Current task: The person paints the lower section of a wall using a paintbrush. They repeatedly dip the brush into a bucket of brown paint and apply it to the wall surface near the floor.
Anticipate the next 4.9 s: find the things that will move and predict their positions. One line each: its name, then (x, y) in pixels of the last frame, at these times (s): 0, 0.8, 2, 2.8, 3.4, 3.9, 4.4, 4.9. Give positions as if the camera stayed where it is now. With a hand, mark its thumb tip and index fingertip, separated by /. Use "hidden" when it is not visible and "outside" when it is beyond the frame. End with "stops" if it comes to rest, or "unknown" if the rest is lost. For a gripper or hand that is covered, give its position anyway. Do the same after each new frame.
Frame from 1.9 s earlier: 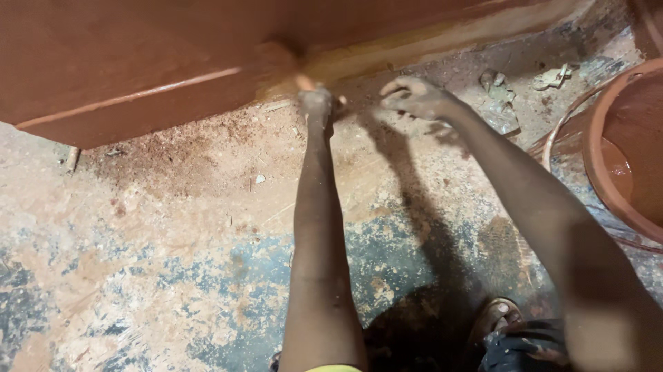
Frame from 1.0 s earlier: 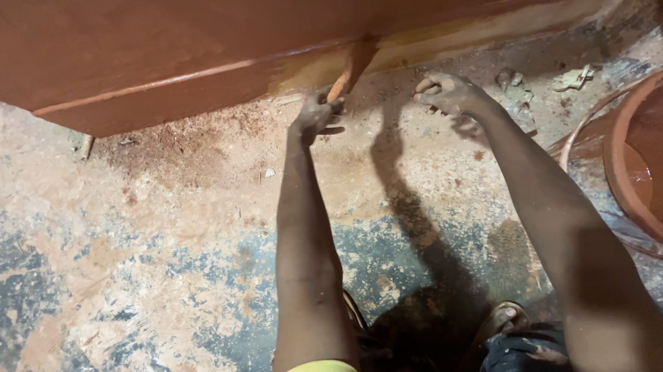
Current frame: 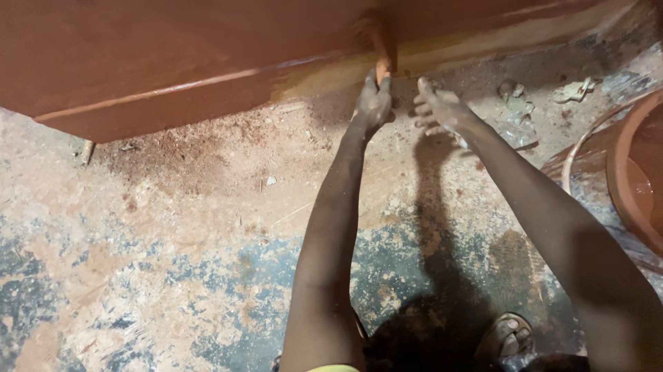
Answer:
paintbrush with orange handle: (382, 54) (450, 81) (395, 90) (425, 82) (637, 58) outside outside outside
left hand: (387, 74)/(375, 68) (339, 92)/(327, 95) (322, 77)/(302, 82) (333, 67)/(314, 76) (400, 63)/(386, 63) (631, 115)/(610, 97) (624, 118)/(594, 110) (626, 119)/(604, 102)
right hand: (420, 81)/(413, 100) (438, 105)/(443, 101) (390, 118)/(395, 94) (413, 103)/(430, 93) (654, 86)/(647, 72) outside outside outside

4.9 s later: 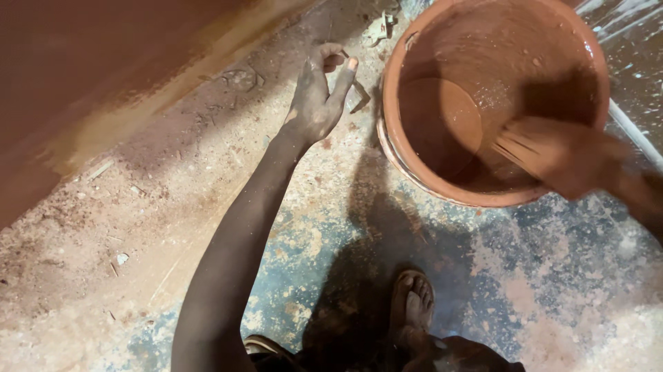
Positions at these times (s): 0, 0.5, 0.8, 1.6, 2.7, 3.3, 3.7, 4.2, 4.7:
paintbrush with orange handle: (559, 155) (505, 237) (330, 151) (200, 69) (213, 60) (241, 26) (136, 106) (104, 119) (83, 137)
left hand: (353, 65)/(337, 49) (262, 103)/(239, 97) (196, 158)/(169, 152) (173, 163)/(145, 151) (152, 149)/(125, 146) (156, 150)/(134, 143) (166, 103)/(198, 132) (117, 131)/(137, 135) (97, 161)/(106, 157)
right hand: (593, 171)/(591, 164) (474, 220)/(477, 224) (297, 194)/(306, 200) (212, 107)/(234, 107) (201, 98)/(219, 80) (229, 62)/(243, 50) (175, 124)/(177, 107) (189, 162)/(195, 138) (188, 147)/(195, 131)

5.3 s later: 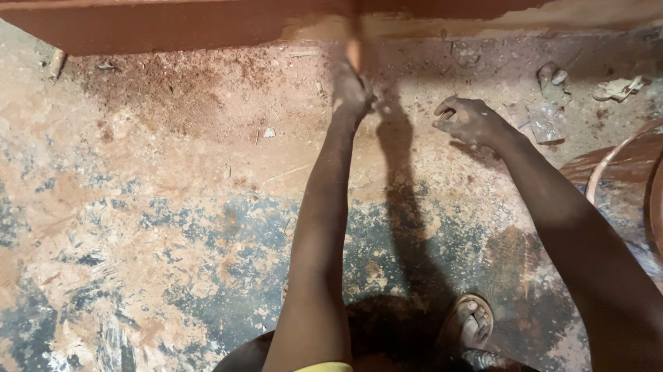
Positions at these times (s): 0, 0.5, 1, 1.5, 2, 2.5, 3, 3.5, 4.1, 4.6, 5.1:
paintbrush with orange handle: (354, 43) (278, 40) (346, 44) (433, 44) (504, 68) (452, 63) (496, 56) (528, 56) (470, 58) (443, 57) (526, 52)
left hand: (355, 68)/(349, 64) (310, 65)/(306, 68) (354, 72)/(338, 61) (424, 82)/(418, 55) (478, 111)/(462, 79) (411, 95)/(395, 70) (403, 93)/(385, 69) (419, 88)/(405, 66) (426, 96)/(415, 69) (408, 102)/(394, 81) (392, 105)/(382, 87)
right hand: (434, 126)/(441, 113) (434, 130)/(443, 108) (444, 132)/(448, 119) (459, 108)/(457, 114) (485, 92)/(474, 101) (451, 98)/(462, 83) (473, 74)/(483, 72) (506, 80)/(524, 68) (470, 90)/(476, 68) (445, 89)/(453, 66) (501, 81)/(519, 70)

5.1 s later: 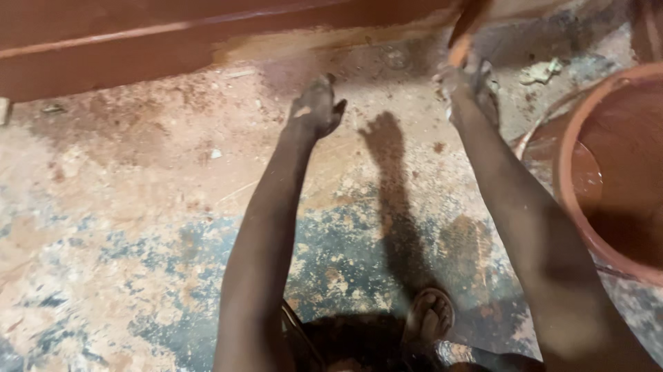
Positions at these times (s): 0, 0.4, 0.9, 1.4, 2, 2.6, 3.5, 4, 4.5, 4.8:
paintbrush with orange handle: (462, 39) (387, 47) (352, 47) (212, 58) (203, 65) (355, 68) (306, 79) (309, 86) (339, 75) (370, 67)
left hand: (338, 108)/(327, 91) (364, 104)/(355, 116) (350, 58)/(359, 84) (242, 75)/(250, 81) (225, 91)/(231, 93) (363, 110)/(348, 97) (280, 130)/(276, 125) (283, 133)/(278, 127) (283, 132)/(276, 128) (291, 121)/(283, 118)
right hand: (443, 70)/(459, 57) (390, 84)/(397, 60) (354, 111)/(354, 70) (354, 129)/(361, 113) (336, 139)/(342, 127) (362, 99)/(353, 108) (330, 123)/(335, 109) (330, 124)/(329, 101) (349, 119)/(355, 95) (350, 106)/(366, 93)

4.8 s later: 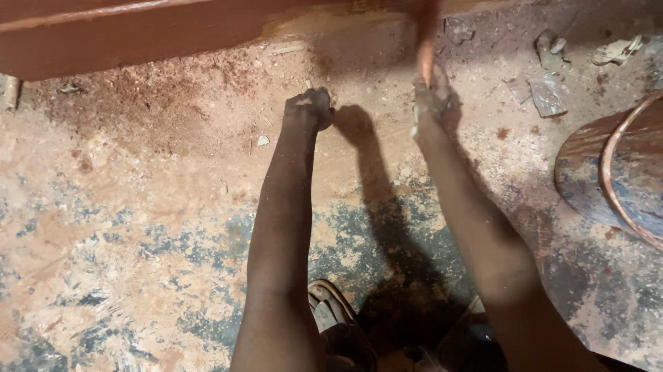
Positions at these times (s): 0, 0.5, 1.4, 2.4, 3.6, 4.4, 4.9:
paintbrush with orange handle: (426, 45) (389, 53) (389, 51) (332, 44) (301, 48) (318, 49) (351, 38)
left hand: (329, 105)/(319, 101) (332, 109)/(320, 108) (346, 91)/(332, 105) (331, 61)/(342, 65) (315, 73)/(313, 72) (299, 70)/(300, 61) (352, 53)/(340, 50)
right hand: (401, 90)/(417, 74) (415, 92)/(420, 72) (391, 86)/(401, 65) (364, 123)/(361, 117) (374, 124)/(373, 117) (369, 131)/(369, 126) (377, 112)/(364, 113)

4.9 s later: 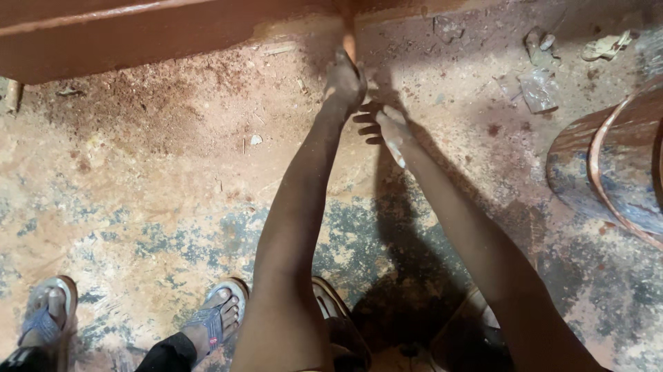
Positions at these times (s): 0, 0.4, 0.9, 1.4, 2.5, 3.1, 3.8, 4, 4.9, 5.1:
paintbrush with orange handle: (348, 35) (365, 52) (450, 64) (368, 58) (376, 54) (403, 52) (321, 57) (386, 47) (370, 43) (395, 44)
left hand: (349, 50)/(337, 47) (382, 73)/(364, 63) (392, 102)/(377, 70) (344, 73)/(304, 46) (309, 76)/(264, 52) (310, 82)/(268, 53) (299, 86)/(267, 56) (304, 73)/(263, 49) (298, 85)/(263, 54) (299, 90)/(264, 53)
right hand: (374, 109)/(362, 110) (386, 69)/(370, 71) (436, 79)/(430, 79) (385, 85)/(387, 70) (384, 78)/(382, 73) (388, 77)/(403, 69) (343, 94)/(342, 67) (378, 72)/(387, 62) (374, 73)/(379, 49) (381, 69)/(396, 61)

